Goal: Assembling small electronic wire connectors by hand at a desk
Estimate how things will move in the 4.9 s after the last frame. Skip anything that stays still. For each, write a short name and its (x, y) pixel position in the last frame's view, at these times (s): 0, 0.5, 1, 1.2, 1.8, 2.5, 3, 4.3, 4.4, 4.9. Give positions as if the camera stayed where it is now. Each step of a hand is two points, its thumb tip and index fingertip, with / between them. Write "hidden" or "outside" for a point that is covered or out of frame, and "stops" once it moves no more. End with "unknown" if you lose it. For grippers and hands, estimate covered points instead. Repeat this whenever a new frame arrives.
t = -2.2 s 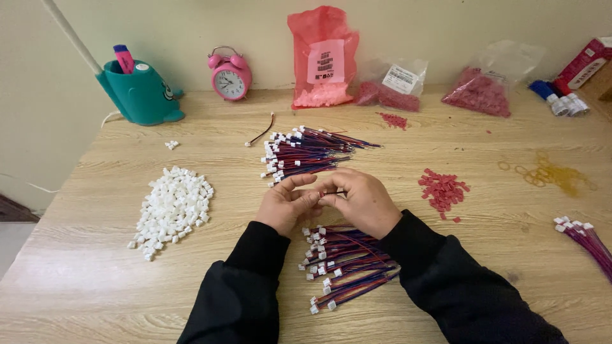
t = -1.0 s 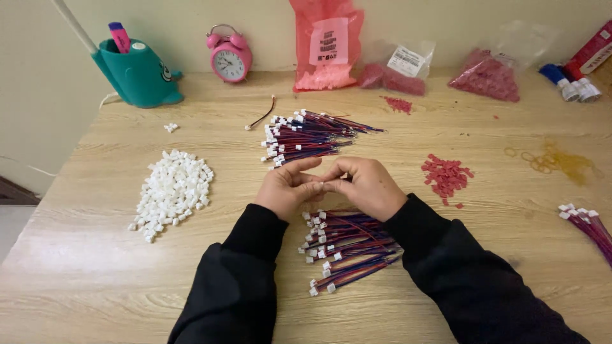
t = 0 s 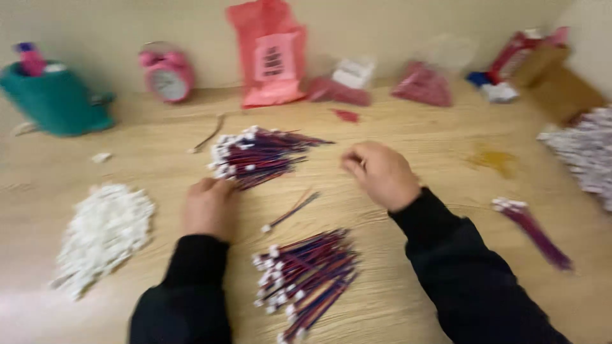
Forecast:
wire harness with white connector: hidden (250, 181) (276, 184) (275, 178) (274, 184) (275, 190) (276, 190) (278, 195) (287, 193) (281, 234)
left hand: (235, 192)/(235, 185) (227, 185)/(230, 174) (248, 180)/(248, 172) (254, 180)/(254, 171) (263, 187)/(258, 172) (270, 193)/(264, 175) (269, 191)/(264, 173) (273, 201)/(262, 167) (243, 189)/(235, 167) (235, 197)/(232, 191)
right hand: (345, 163)/(345, 161) (383, 159)/(386, 159) (350, 156)/(348, 153) (318, 165)/(318, 156) (260, 195)/(262, 190) (268, 198)/(263, 192) (263, 197)/(267, 192) (274, 197)/(269, 192) (284, 195)/(278, 191) (281, 222)/(278, 222)

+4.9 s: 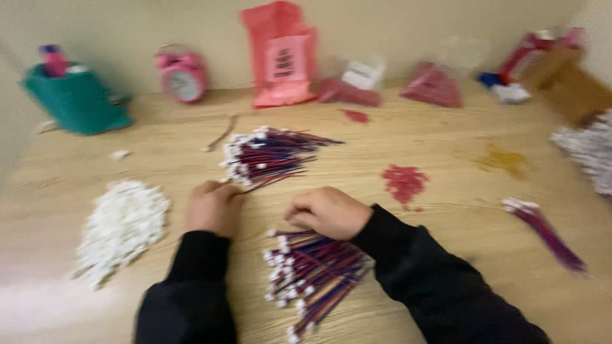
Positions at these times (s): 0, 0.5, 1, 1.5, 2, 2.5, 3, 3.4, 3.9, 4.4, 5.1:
wire harness with white connector: (290, 232) (305, 231) stops
wire harness with white connector: hidden (265, 177) (282, 177) (286, 177) (286, 177) (297, 180) (289, 181) (291, 184) (298, 191) (301, 195) (302, 210)
left hand: (245, 196)/(241, 190) (230, 173)/(235, 171) (265, 184)/(263, 174) (266, 185)/(268, 176) (267, 188)/(270, 177) (269, 186)/(272, 176) (271, 182)/(272, 173) (272, 184)/(272, 175) (273, 185)/(275, 176) (283, 187)/(285, 181) (283, 197)/(284, 196)
right hand: (291, 220)/(287, 220) (383, 170)/(387, 168) (384, 162)/(387, 162) (368, 167)/(372, 168) (378, 151)/(373, 147) (340, 163)/(336, 154) (289, 191)/(285, 175) (288, 193)/(283, 177) (289, 186)/(294, 176) (281, 183)/(281, 179) (277, 198)/(267, 193)

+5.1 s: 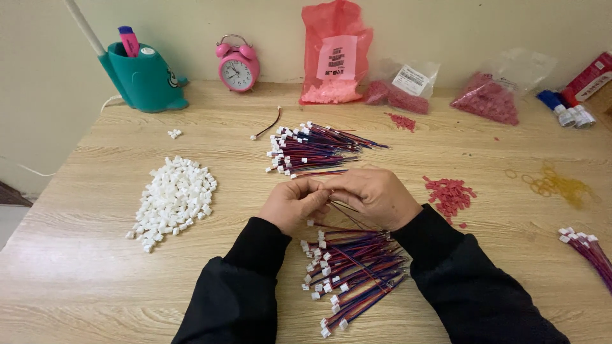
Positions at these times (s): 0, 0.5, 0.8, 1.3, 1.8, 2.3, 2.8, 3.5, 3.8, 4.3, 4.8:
wire harness with white connector: (342, 208) (335, 182) (336, 184) (333, 184) (332, 187) (332, 195) (335, 196) (347, 220) stops
wire harness with white connector: hidden hidden hidden hidden hidden hidden hidden (325, 181) (335, 178) (339, 186) (327, 172)
left hand: (326, 193)/(326, 193) (319, 180)/(315, 168) (318, 182)/(316, 170) (320, 183)/(316, 165) (320, 185)/(313, 167) (322, 194)/(317, 171) (315, 189)/(310, 165) (300, 186)/(299, 179) (307, 187)/(307, 180) (319, 181)/(321, 173) (316, 179)/(311, 165)
right hand: (327, 192)/(317, 186) (326, 184)/(321, 176) (326, 185)/(322, 178) (325, 185)/(322, 180) (324, 189)/(318, 183) (329, 195)/(322, 193) (327, 195)/(324, 193) (440, 170)/(442, 169) (427, 175)/(430, 178) (400, 151)/(401, 147) (335, 178)/(333, 168)

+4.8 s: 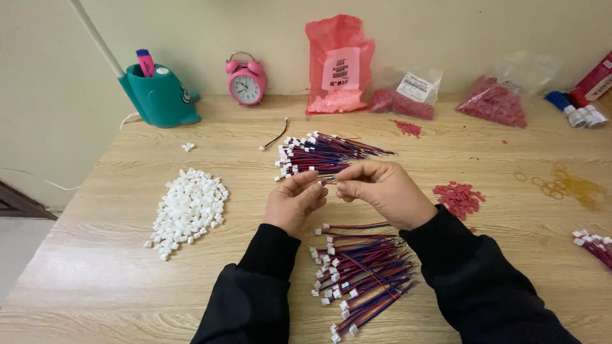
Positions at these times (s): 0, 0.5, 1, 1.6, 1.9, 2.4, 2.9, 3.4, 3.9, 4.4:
wire harness with white connector: (331, 181) (335, 186) (337, 191) (335, 194) (335, 195) (337, 195) (341, 202) (339, 202) (342, 205) (356, 226)
left hand: (320, 187)/(316, 174) (323, 188)/(319, 174) (328, 193)/(323, 175) (330, 195)/(323, 175) (325, 196)/(318, 174) (327, 196)/(323, 175) (336, 203)/(333, 181) (331, 202)/(328, 178) (293, 182)/(290, 166) (302, 193)/(303, 182)
right hand: (337, 186)/(336, 176) (332, 190)/(330, 185) (331, 192)/(326, 190) (328, 197)/(328, 193) (329, 195)/(325, 193) (330, 197)/(327, 192) (332, 205)/(332, 199) (332, 204)/(330, 201) (338, 208)/(335, 206) (460, 165)/(460, 163)

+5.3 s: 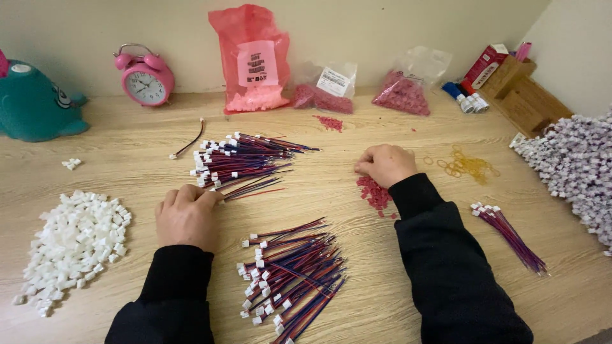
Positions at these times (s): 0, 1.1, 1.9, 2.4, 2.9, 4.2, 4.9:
wire harness with white connector: (251, 191) (252, 194) (266, 198) (270, 200) (270, 202) (266, 211) (272, 208)
left hand: (215, 204)/(220, 198) (228, 208)/(225, 203) (254, 203)/(247, 185) (253, 202)/(246, 182) (255, 205)/(248, 185) (256, 217)/(247, 184) (248, 208)/(241, 178)
right hand: (359, 166)/(362, 166) (302, 166)/(298, 162) (260, 199)/(253, 197) (258, 207)/(252, 202) (255, 211)/(250, 202) (256, 216)/(249, 214) (261, 214)/(258, 211)

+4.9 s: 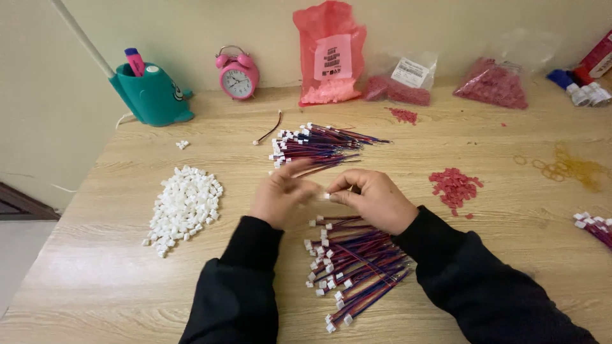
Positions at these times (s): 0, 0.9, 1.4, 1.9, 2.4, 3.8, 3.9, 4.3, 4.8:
wire harness with white connector: (339, 193) (354, 216) (354, 216) (354, 216) (354, 216) hidden hidden hidden hidden
wire harness with white connector: hidden (323, 164) (336, 170) (339, 175) (350, 182) (330, 180) stops
left hand: (317, 191)/(313, 163) (295, 178)/(290, 170) (313, 183)/(308, 174) (315, 183)/(311, 173) (317, 180)/(318, 175) (316, 182)/(313, 170) (316, 181)/(312, 168) (318, 185)/(313, 166) (323, 185)/(319, 161)
right hand: (330, 196)/(327, 193) (467, 182)/(471, 180) (460, 218)/(465, 214) (468, 218)/(470, 212) (443, 199)/(437, 195) (319, 181)/(317, 174) (318, 184)/(315, 177) (319, 184)/(315, 179) (320, 186)/(319, 181)

